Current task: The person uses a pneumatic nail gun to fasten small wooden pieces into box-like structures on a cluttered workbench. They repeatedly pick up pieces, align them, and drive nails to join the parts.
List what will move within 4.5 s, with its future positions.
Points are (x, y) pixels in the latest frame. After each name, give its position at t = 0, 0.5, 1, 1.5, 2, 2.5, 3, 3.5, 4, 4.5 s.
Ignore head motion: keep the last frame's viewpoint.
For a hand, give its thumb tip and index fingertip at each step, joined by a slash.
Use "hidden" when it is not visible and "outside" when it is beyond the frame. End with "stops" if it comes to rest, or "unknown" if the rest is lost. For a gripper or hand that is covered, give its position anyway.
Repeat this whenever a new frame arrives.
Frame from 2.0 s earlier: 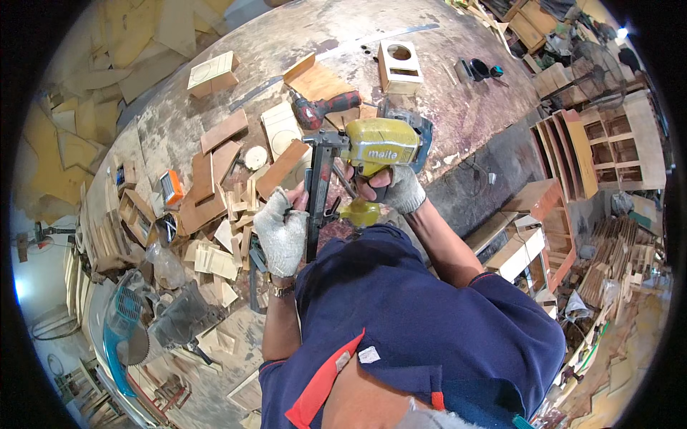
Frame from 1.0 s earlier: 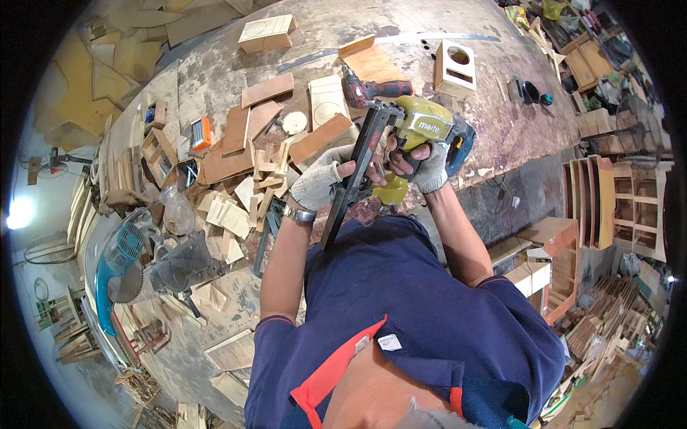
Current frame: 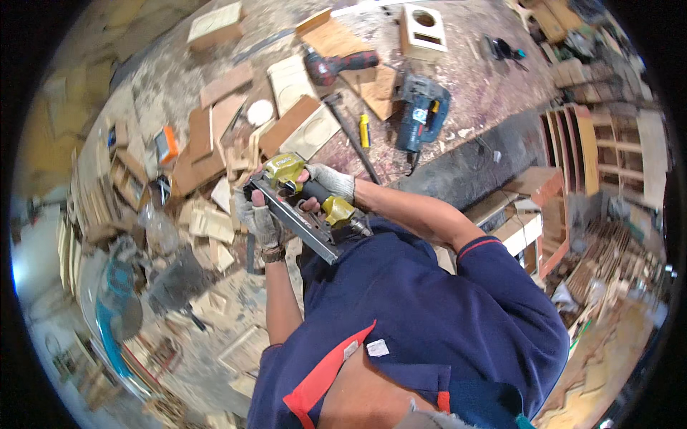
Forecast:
yellow pneumatic nail gun: (304, 198) (283, 230) (320, 179) (459, 109) (411, 132) (347, 137) (338, 135) (330, 139) (325, 141) (312, 151)
left hand: (255, 190)/(256, 172) (248, 235)/(248, 226) (279, 187)/(273, 170) (284, 153)/(264, 136) (277, 141)/(280, 143) (292, 150)/(290, 160) (293, 148)/(289, 157) (292, 148)/(288, 159) (289, 140)/(272, 135) (285, 138)/(282, 143)
right hand: (294, 178)/(280, 190) (292, 258)/(307, 237) (324, 164)/(314, 180) (449, 119)/(457, 115) (407, 143)/(411, 137) (346, 147)/(349, 126) (338, 145)/(341, 122) (332, 150)/(329, 127) (327, 155)/(327, 129) (314, 161)/(307, 137)

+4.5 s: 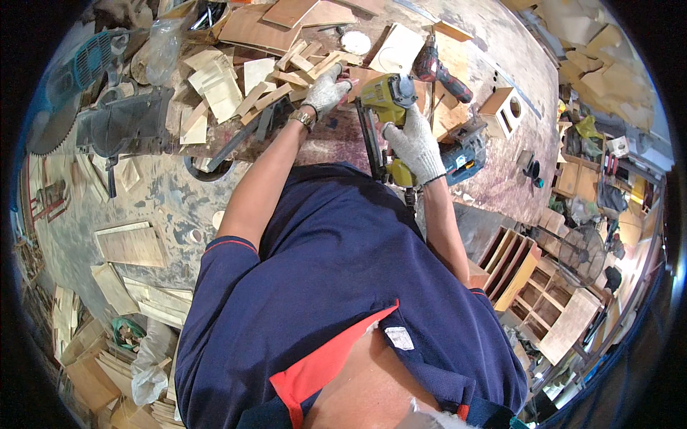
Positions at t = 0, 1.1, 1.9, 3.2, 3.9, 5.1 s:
yellow pneumatic nail gun: (386, 114) (414, 113) (428, 141) (390, 111) (388, 117) (419, 146)
small plywood box with drawn circles: (360, 84) (370, 90) (383, 86) (364, 117) (360, 121) (366, 108)
left hand: (358, 81)/(346, 82) (352, 89)/(349, 83) (351, 66)/(348, 76) (355, 104)/(347, 110) (352, 108)/(345, 115) (336, 94)/(331, 99)
right hand: (383, 123)/(392, 101) (408, 125)/(418, 113) (419, 153)/(428, 140) (390, 125)/(395, 115) (389, 133)/(397, 119) (412, 160)/(420, 145)

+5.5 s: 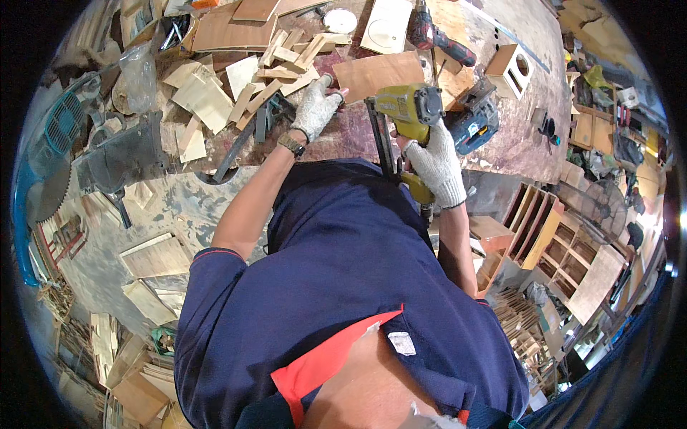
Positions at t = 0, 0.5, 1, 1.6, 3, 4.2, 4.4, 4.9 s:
yellow pneumatic nail gun: (404, 123) (386, 112) (383, 112) (439, 123) (424, 141) stops
small plywood box with drawn circles: (374, 77) (371, 75) (370, 73) (363, 76) (337, 85) (352, 82) (350, 86) (334, 79)
brown rectangular plywood panel: (255, 9) (255, 9) (255, 9) (255, 9) (255, 9) (371, 82) (364, 79) (348, 74)
left hand: (346, 90)/(336, 92) (347, 91)/(334, 91) (350, 92)/(338, 91) (329, 101)/(330, 87) (277, 109)/(268, 111) (339, 111)/(323, 73) (338, 111)/(322, 75) (317, 110)/(299, 90)
right hand: (399, 137)/(408, 118) (386, 130)/(398, 111) (382, 128)/(397, 105) (430, 132)/(451, 118) (353, 100)/(351, 97) (402, 63)/(398, 63) (394, 69)/(395, 68) (377, 68)/(372, 56)

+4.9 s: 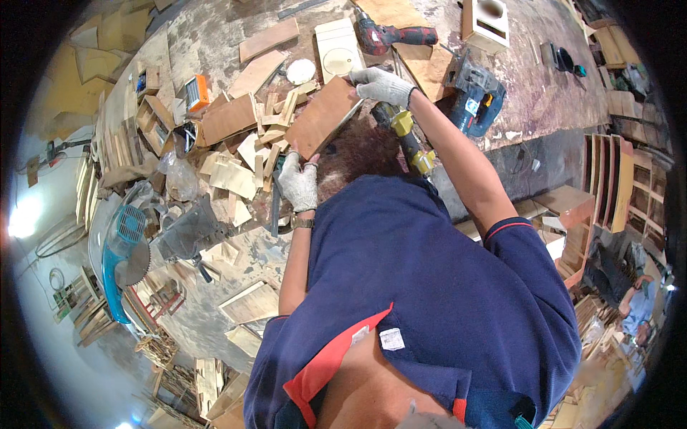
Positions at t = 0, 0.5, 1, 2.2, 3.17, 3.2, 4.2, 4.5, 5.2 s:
left hand: (317, 155)/(296, 145) (310, 154)/(301, 151) (311, 157)/(301, 150) (313, 163)/(300, 151) (331, 133)/(317, 105) stops
right hand: (349, 95)/(346, 85) (361, 92)/(362, 91) (356, 97)/(362, 96) (355, 95)/(363, 90) (356, 96)/(357, 96) (357, 96)/(357, 96) (353, 101)/(355, 102) (352, 100)/(354, 101) (357, 101)/(361, 106)

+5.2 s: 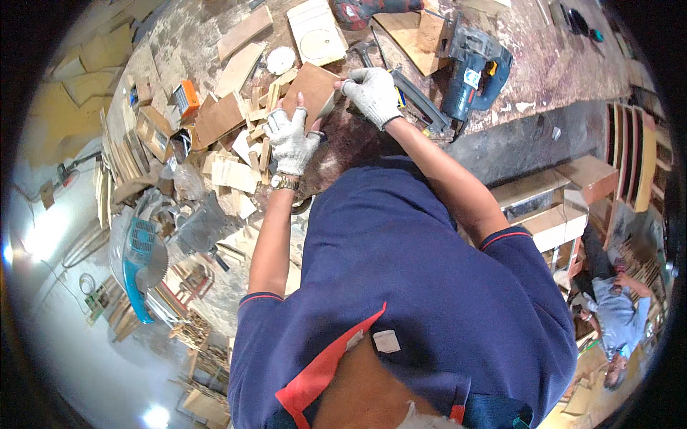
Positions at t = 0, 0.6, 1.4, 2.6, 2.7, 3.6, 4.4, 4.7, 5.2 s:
yellow pneumatic nail gun: (413, 107) (392, 101) (354, 77) (338, 97) (335, 101) (325, 111) (326, 114) (325, 111) (312, 136)
small plywood box with drawn circles: (315, 94) (310, 98) (306, 99) (308, 102) (301, 109) (294, 124) (301, 120) (300, 119) (298, 126)
brown rectangular plywood panel: (310, 91) (313, 92) (314, 91) (314, 91) (309, 97) (302, 110) (304, 100) (304, 100) (303, 107)
left hand: (316, 121)/(300, 92) (325, 120)/(307, 90) (320, 113)/(310, 86) (325, 115)/(311, 83) (318, 120)/(300, 91) (304, 137)/(291, 113) (318, 127)/(310, 124) (317, 126)/(307, 114) (317, 125)/(310, 117)
right hand: (339, 85)/(346, 89) (390, 134)/(398, 107) (369, 82)/(359, 50) (355, 95)/(346, 62) (354, 102)/(344, 68) (349, 109)/(342, 78) (348, 103)/(341, 71) (349, 96)/(336, 67) (339, 119)/(330, 86)

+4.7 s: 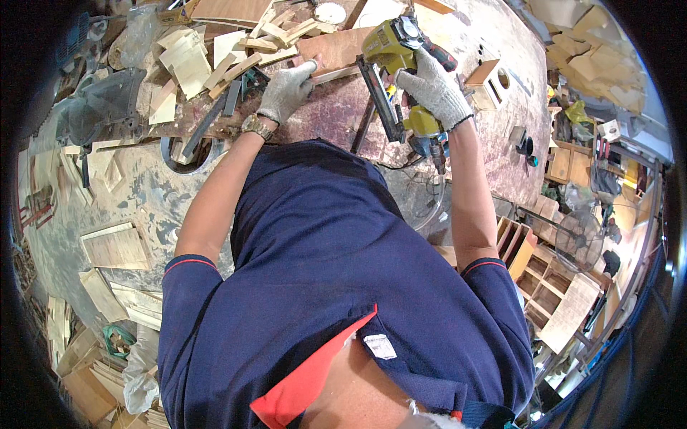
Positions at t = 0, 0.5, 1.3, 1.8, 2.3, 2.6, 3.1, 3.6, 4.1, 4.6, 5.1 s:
yellow pneumatic nail gun: (391, 66) (381, 70) (358, 75) (380, 82) (387, 101) (376, 109) (374, 104) (373, 114) stops
small plywood box with drawn circles: (333, 58) (328, 61) (318, 62) (333, 61) (340, 52) (328, 1) outside stops
brown rectangular plywood panel: (334, 51) (329, 55) (318, 56) (334, 56) (333, 38) outside outside stops
pale plywood panel with drawn circles: (380, 12) (380, 12) (380, 12) (380, 12) (380, 12) (380, 12) (380, 12) (379, 15) (382, 30) (336, 45) (322, 71)
left hand: (312, 81)/(314, 65) (316, 80)/(315, 69) (320, 93)/(320, 68) (319, 98)/(305, 65) (318, 68)/(309, 83) (282, 1)/(295, 10) outside outside outside (305, 76)/(302, 68) (285, 97)/(286, 83)
right hand: (393, 75)/(398, 52) (384, 82)/(389, 58) (361, 88)/(370, 64) (380, 94)/(390, 74) (372, 130)/(397, 100) (356, 127)/(390, 99) (377, 106)/(403, 94) (342, 52)/(376, 30) (393, 68)/(388, 54) (358, 68)/(357, 57) outside

